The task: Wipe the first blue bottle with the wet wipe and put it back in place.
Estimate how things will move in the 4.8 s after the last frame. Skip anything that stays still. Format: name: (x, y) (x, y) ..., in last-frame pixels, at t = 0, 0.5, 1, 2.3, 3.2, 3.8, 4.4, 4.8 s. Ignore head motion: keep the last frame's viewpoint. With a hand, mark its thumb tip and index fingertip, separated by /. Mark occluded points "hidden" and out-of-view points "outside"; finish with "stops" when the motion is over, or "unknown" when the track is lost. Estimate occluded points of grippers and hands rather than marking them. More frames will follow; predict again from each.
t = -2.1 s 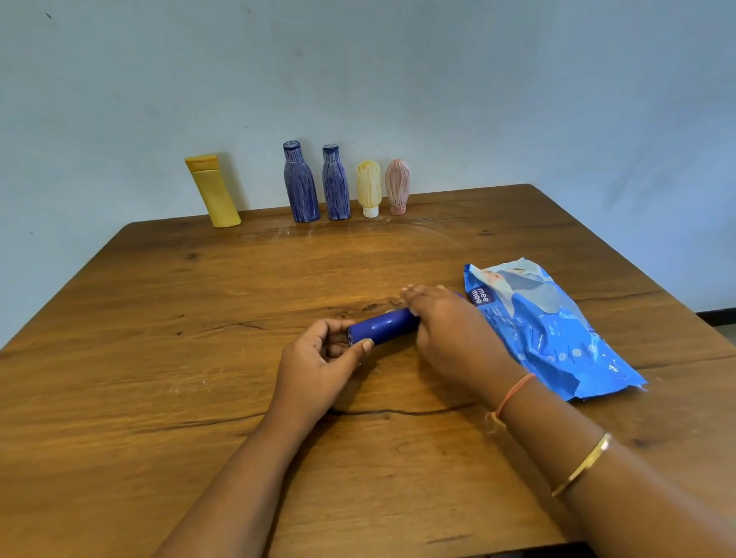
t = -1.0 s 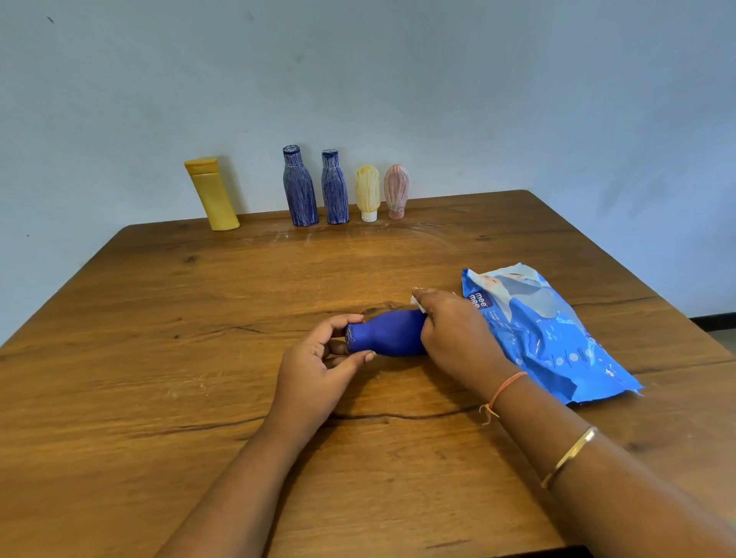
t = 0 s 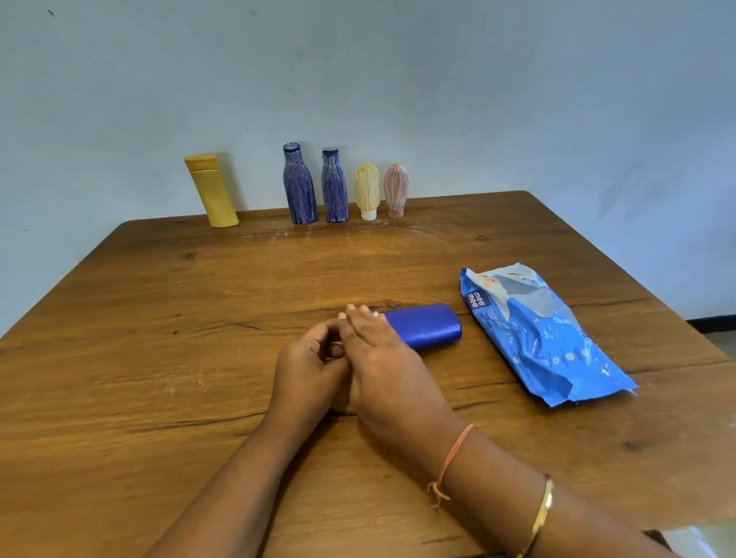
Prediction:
blue plastic bottle: (412, 327) (393, 328) (397, 325) (371, 304) (378, 312) (375, 319) (362, 311) (376, 314)
white wet wipe: hidden hidden (433, 309) (400, 308) (374, 252) (356, 253) (414, 259) (379, 271)
left hand: (354, 353)/(359, 319) (371, 347)/(359, 317) (367, 341)/(358, 322) (387, 311)/(359, 289) (394, 294)/(379, 281) (391, 296)/(369, 288) (387, 295)/(374, 286) (398, 302)/(374, 289)
right hand: (353, 349)/(337, 295) (407, 334)/(401, 283) (440, 320)/(430, 280) (411, 318)/(387, 288) (388, 277)/(364, 217) (378, 289)/(345, 230) (364, 301)/(335, 239) (393, 274)/(357, 229)

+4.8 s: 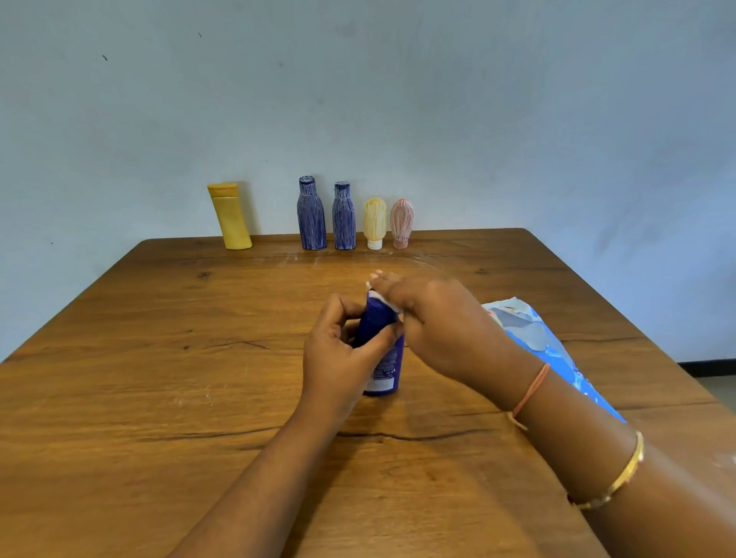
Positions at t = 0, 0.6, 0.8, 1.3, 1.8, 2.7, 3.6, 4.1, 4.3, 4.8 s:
blue plastic bottle: (378, 339) (370, 333) (342, 328) (346, 329) (328, 326) (366, 332) (375, 303) (379, 338) (372, 343) (345, 348)
white wet wipe: (383, 300) (456, 310) (452, 321) (377, 306) (341, 318) (365, 295) (355, 320) (391, 289) (413, 320) (416, 337)
left hand: (399, 330)/(377, 317) (386, 348)/(371, 326) (351, 327)/(346, 317) (357, 327)/(370, 316) (355, 336)/(365, 312) (368, 340)/(381, 320) (359, 338)/(377, 325) (376, 349)/(396, 327) (371, 322)/(387, 322) (352, 334)/(359, 330)
right hand: (396, 304)/(365, 261) (468, 326)/(458, 297) (468, 329)/(459, 301) (378, 336)/(381, 282) (357, 346)/(343, 305) (387, 323)/(374, 275) (369, 363)/(352, 320) (405, 310)/(395, 264) (423, 320)/(413, 285) (431, 341)/(415, 310)

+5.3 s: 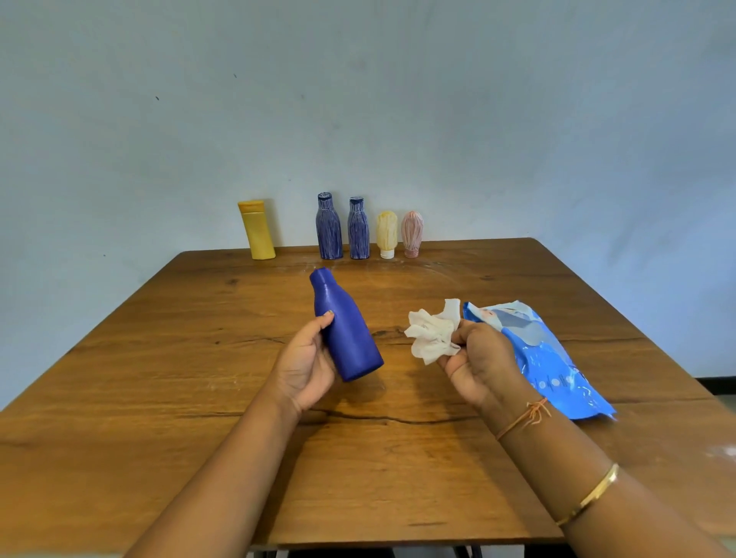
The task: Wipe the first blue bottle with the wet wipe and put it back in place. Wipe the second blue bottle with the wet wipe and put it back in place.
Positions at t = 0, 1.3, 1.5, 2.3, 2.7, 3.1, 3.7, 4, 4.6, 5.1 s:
blue plastic bottle: (346, 327) (294, 220) (294, 224) (294, 223) (295, 220) (296, 220) (295, 220) (296, 219) (293, 226) (293, 226)
blue bottle with white streaks: (329, 228) (329, 228) (329, 228) (329, 228) (329, 228) (329, 228) (329, 228) (329, 228) (329, 228) (340, 241)
white wet wipe: (434, 331) (410, 259) (408, 258) (411, 261) (411, 262) (411, 262) (411, 260) (412, 261) (413, 261) (423, 269)
left hand: (338, 312)/(349, 303) (293, 224)/(284, 211) (292, 227)/(285, 214) (292, 226)/(280, 199) (290, 210)/(292, 193) (288, 214)/(292, 192) (281, 213)/(294, 197) (287, 213)/(294, 194) (318, 198)/(331, 181) (327, 217)/(325, 201)
right hand: (447, 340)/(441, 316) (418, 263)/(413, 249) (413, 260)/(409, 247) (415, 260)/(410, 249) (415, 261)/(412, 249) (415, 260)/(413, 250) (417, 261)/(411, 246) (417, 262)/(412, 248) (418, 261)/(416, 248) (429, 267)/(427, 257)

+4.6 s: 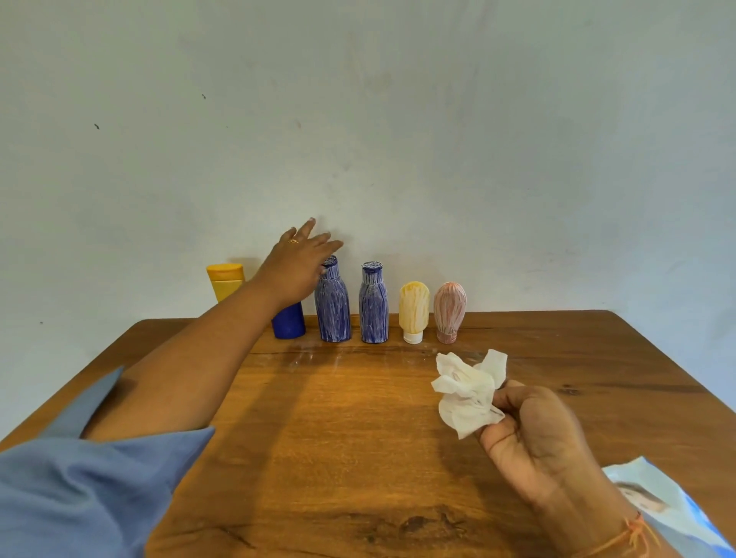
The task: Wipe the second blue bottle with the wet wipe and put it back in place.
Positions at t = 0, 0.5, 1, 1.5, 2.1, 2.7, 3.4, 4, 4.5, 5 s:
blue bottle with white streaks: (332, 301) (348, 339) (432, 518) (498, 553) (419, 549) (474, 532) (483, 531) (498, 537) (424, 541) (442, 539)
white wet wipe: (469, 391) (490, 416) (536, 528) (381, 522) (418, 549) (371, 551) (396, 535) (385, 540) (422, 519) (480, 500)
left hand: (318, 263)/(338, 239) (329, 310)/(326, 282) (365, 520)/(359, 494) outside/(372, 530) outside/(378, 532) outside/(373, 549) outside/(378, 542) outside/(379, 550) outside/(381, 554) outside/(375, 544)
right hand: (480, 397)/(471, 365) (507, 424)/(492, 385) (545, 536)/(523, 479) outside/(378, 473) outside/(409, 498) outside/(366, 509) outside/(389, 492) outside/(377, 498) outside/(418, 481) outside/(482, 465)

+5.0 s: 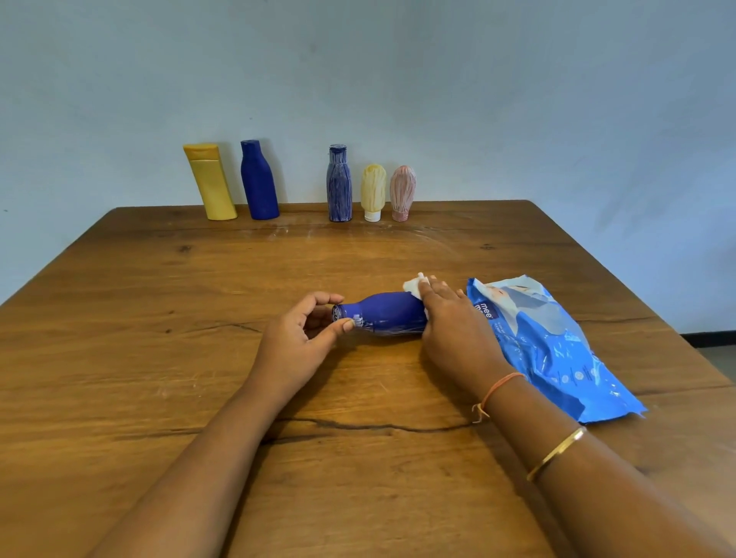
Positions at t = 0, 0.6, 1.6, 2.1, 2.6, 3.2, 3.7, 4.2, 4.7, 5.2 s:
blue bottle with white streaks: (390, 313) (401, 309) (379, 311) (407, 304) (403, 302) (385, 314) (385, 322) (386, 326) (384, 324) (393, 317)
white wet wipe: (415, 285) (334, 301) (386, 291) (356, 296) (342, 297) (375, 304) (421, 297) (415, 295) (361, 311) (344, 317)
left hand: (350, 321)/(347, 299) (343, 328)/(346, 306) (351, 321)/(342, 298) (342, 309)/(340, 306) (340, 306)/(341, 312) (346, 329)/(343, 311) (347, 349)/(341, 321) (349, 359)/(332, 334) (345, 359)/(334, 337) (346, 348)/(335, 332)
right hand: (428, 313)/(418, 267) (347, 335)/(328, 282) (398, 330)/(385, 274) (378, 335)/(360, 284) (359, 346)/(351, 317) (388, 339)/(371, 286) (429, 326)/(424, 279) (425, 323)/(412, 275) (382, 345)/(365, 292) (364, 359)/(342, 302)

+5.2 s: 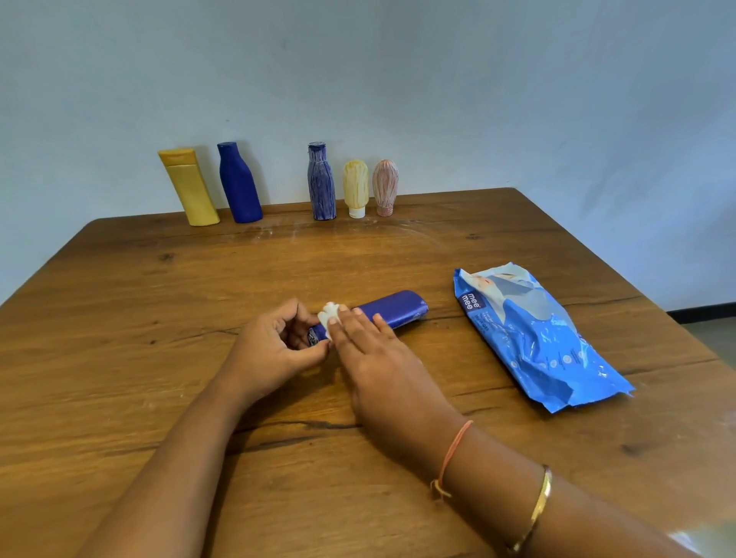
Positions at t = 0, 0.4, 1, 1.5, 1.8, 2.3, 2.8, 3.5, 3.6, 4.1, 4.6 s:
blue bottle with white streaks: (378, 313) (371, 318) (370, 318) (379, 312) (373, 320) (373, 320) (394, 311) (359, 317) (367, 313) (400, 301) (362, 313)
white wet wipe: (329, 315) (411, 292) (409, 292) (345, 309) (400, 289) (402, 293) (337, 306) (355, 300) (391, 288) (331, 300) (369, 281)
left hand: (332, 347)/(321, 331) (334, 349)/(318, 333) (334, 344)/(321, 330) (335, 354)/(327, 331) (341, 353)/(328, 327) (340, 357)/(327, 335) (340, 358)/(322, 334) (333, 334)/(325, 325) (333, 330)/(325, 323) (336, 317)/(332, 329) (330, 311)/(332, 325)
right hand: (352, 357)/(326, 300) (419, 323)/(416, 273) (418, 322)/(411, 272) (371, 347)/(345, 291) (409, 321)/(399, 272) (408, 313)/(397, 267) (344, 336)/(330, 285) (375, 328)/(354, 276) (405, 310)/(390, 265) (341, 332)/(329, 276) (381, 310)/(369, 257)

